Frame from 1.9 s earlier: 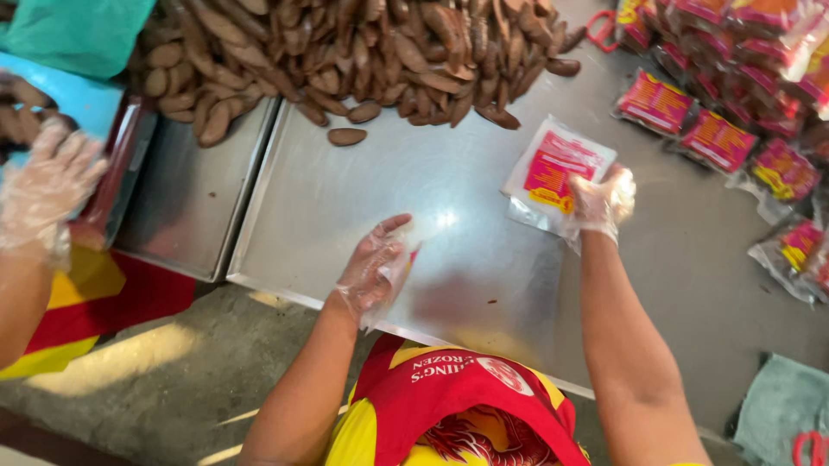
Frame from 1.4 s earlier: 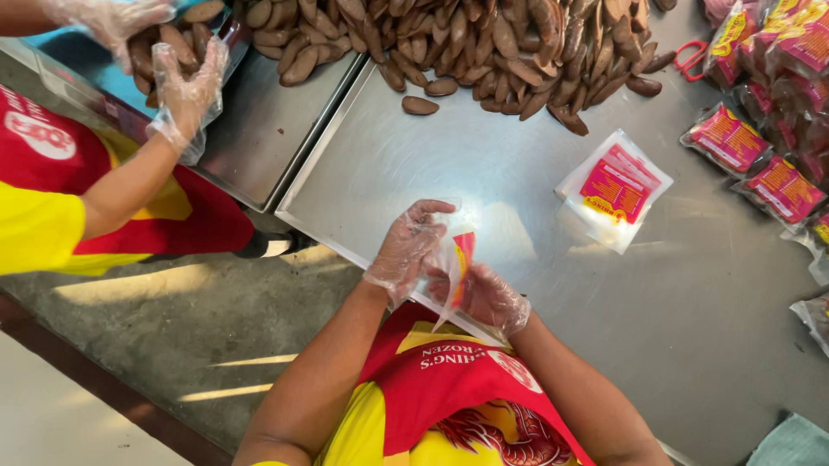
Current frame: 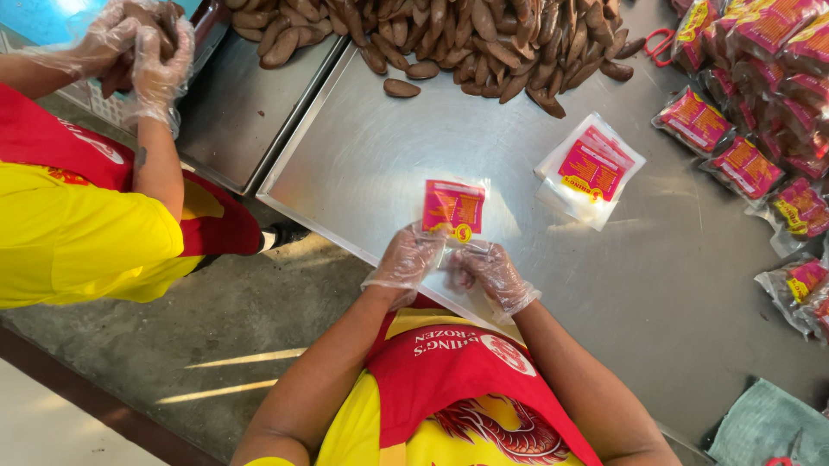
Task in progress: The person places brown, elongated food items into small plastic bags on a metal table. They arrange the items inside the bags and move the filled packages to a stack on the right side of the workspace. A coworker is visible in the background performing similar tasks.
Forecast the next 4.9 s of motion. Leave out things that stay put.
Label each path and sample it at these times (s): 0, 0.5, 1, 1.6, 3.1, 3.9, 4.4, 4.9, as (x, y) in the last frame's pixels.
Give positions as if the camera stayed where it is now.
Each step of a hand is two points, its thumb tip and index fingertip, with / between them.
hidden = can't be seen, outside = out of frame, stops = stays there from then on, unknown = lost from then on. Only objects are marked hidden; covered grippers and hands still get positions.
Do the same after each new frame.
single pink-labelled plastic bag: (452, 220) (467, 223) (450, 222) (451, 236) (457, 201) (455, 195) (452, 201) (450, 200)
brown sausage slice: hidden hidden hidden (297, 201) (424, 240) hidden hidden hidden
left hand: (447, 233)/(451, 237) (437, 244)/(441, 213) (435, 246)/(454, 228) (437, 264)/(436, 240) (428, 245)/(417, 251) (424, 205)/(414, 202) (420, 214)/(410, 205) (419, 210)/(414, 205)
right hand: (457, 258)/(454, 262) (460, 242)/(459, 254) (491, 236)/(496, 219) (459, 249)/(446, 236) (445, 224)/(441, 206) (429, 212)/(427, 200) (425, 222)/(421, 208) (427, 226)/(417, 213)

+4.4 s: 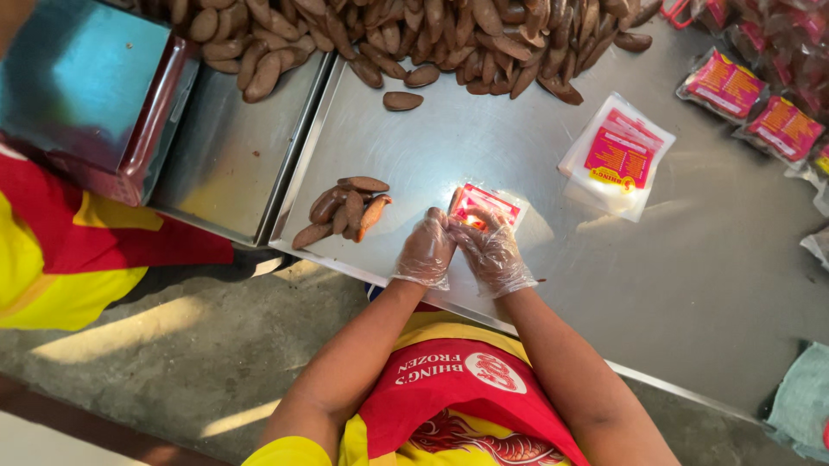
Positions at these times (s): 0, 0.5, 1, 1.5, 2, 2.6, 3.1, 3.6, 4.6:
single pink-labelled plastic bag: (486, 214) (483, 212) (479, 214) (481, 215) (477, 211) (484, 203) (491, 213) (481, 207) (502, 221)
brown sausage slice: (311, 234) (311, 234) (337, 254) (360, 271) (450, 246) hidden hidden hidden hidden
brown sausage slice: (354, 210) (354, 210) (354, 210) (354, 210) (354, 210) (354, 210) (360, 215) (462, 250) hidden
left hand: (453, 231)/(442, 223) (451, 227)/(445, 221) (324, 224)/(308, 207) (357, 258)/(370, 265) (454, 255)/(438, 257) (446, 238)/(437, 225) (367, 231)/(354, 219) (465, 262)/(455, 242) (473, 261)/(472, 250)
right hand: (460, 239)/(454, 225) (461, 241)/(449, 229) (471, 229)/(472, 212) (474, 234)/(470, 217) (476, 238)/(467, 213) (482, 237)/(470, 217) (487, 238)/(481, 213) (488, 238)/(481, 207) (483, 260)/(477, 223)

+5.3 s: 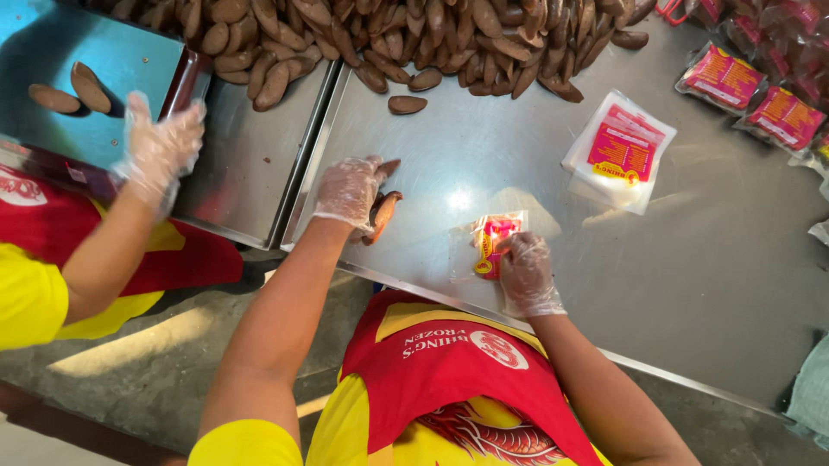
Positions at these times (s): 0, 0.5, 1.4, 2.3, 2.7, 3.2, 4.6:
single pink-labelled plastic bag: (495, 245) (489, 219) (496, 229) (492, 236) (505, 225) (505, 223) (504, 218)
brown sausage slice: (385, 170) (463, 250) hidden hidden hidden hidden hidden
brown sausage slice: hidden (389, 213) (389, 213) (380, 212) (402, 236) (455, 267) hidden
left hand: (384, 211)/(375, 172) (463, 257)/(464, 240) (478, 256)/(474, 247) (389, 208)/(388, 196) (409, 217)/(407, 217) (437, 265)/(443, 263) (469, 246)/(470, 240)
right hand: (507, 247)/(500, 248) (497, 242)/(496, 241) (463, 249)/(454, 235) (494, 214)/(493, 206) (482, 264)/(489, 233) (498, 257)/(502, 239) (483, 249)/(482, 231)

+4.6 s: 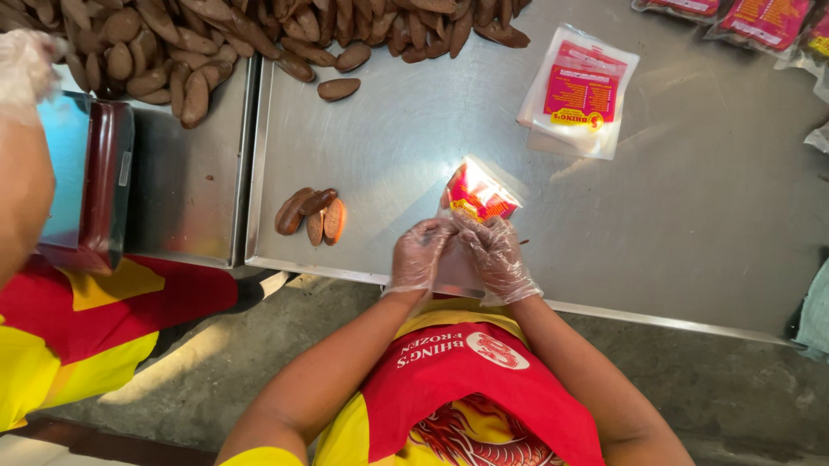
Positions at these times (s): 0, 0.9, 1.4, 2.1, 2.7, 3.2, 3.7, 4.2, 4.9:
single pink-labelled plastic bag: (479, 195) (484, 207) (479, 207) (476, 198) (472, 201) (465, 210) (470, 199) (470, 206) (477, 208)
brown sausage slice: (319, 201) (332, 204) (361, 217) hidden hidden hidden hidden hidden hidden
brown sausage slice: (297, 214) (297, 214) (297, 214) (297, 214) (297, 214) (293, 211) (439, 241) (443, 284) (452, 261)
left hand: (447, 232)/(449, 225) (333, 212)/(340, 193) (355, 218)/(359, 206) (453, 233)/(447, 232) (395, 232)/(399, 211) (311, 226)/(302, 201) (448, 244)/(449, 229) (437, 268)/(442, 254) (442, 257)/(439, 251)
right hand: (461, 234)/(458, 215) (475, 253)/(474, 225) (464, 244)/(455, 218) (453, 230)/(443, 210) (454, 241)/(444, 223) (474, 248)/(478, 209) (473, 240)/(471, 222) (459, 254)/(477, 210) (484, 249)/(482, 221)

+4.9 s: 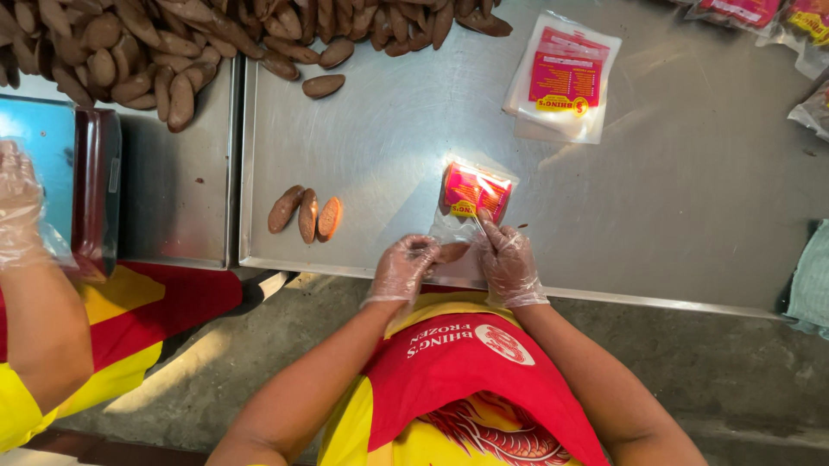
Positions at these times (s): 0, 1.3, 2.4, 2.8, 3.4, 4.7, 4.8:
brown sausage slice: (308, 215) (417, 258) hidden hidden hidden hidden hidden
brown sausage slice: (329, 217) (329, 217) (311, 193) (437, 214) (426, 232) hidden hidden
brown sausage slice: (285, 208) (285, 208) (291, 190) (427, 214) (415, 231) (419, 242) (444, 262)
left hand: (439, 248)/(436, 242) (417, 268)/(414, 263) (332, 194)/(305, 169) (447, 229)/(445, 202) (428, 251)/(421, 236) (417, 257)/(412, 249) (432, 271)/(438, 269)
right hand: (481, 238)/(478, 210) (483, 239)/(475, 215) (485, 234)/(473, 219) (481, 236)/(474, 218) (474, 232)/(464, 213) (460, 232)/(456, 212) (455, 233)/(452, 218)

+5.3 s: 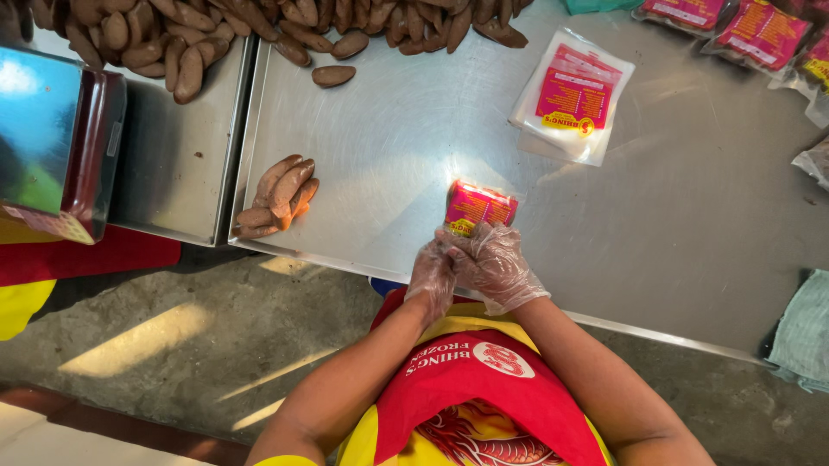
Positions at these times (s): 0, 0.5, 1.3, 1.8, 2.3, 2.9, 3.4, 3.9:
single pink-labelled plastic bag: (478, 212) (477, 210) (488, 229) (489, 219) (486, 252) (468, 224) (463, 246) (471, 250)
left hand: (448, 236)/(458, 234) (441, 223)/(437, 223) (462, 226)/(475, 216) (498, 213)/(499, 210) (479, 260)/(492, 196) (455, 186)/(465, 183) (454, 241)/(450, 240) (454, 244)/(441, 248)
right hand: (451, 252)/(444, 232) (474, 244)/(457, 218) (512, 230)/(505, 213) (536, 214)/(508, 193) (501, 217)/(474, 224) (481, 204)/(482, 208) (480, 245)/(486, 249) (496, 239)/(491, 225)

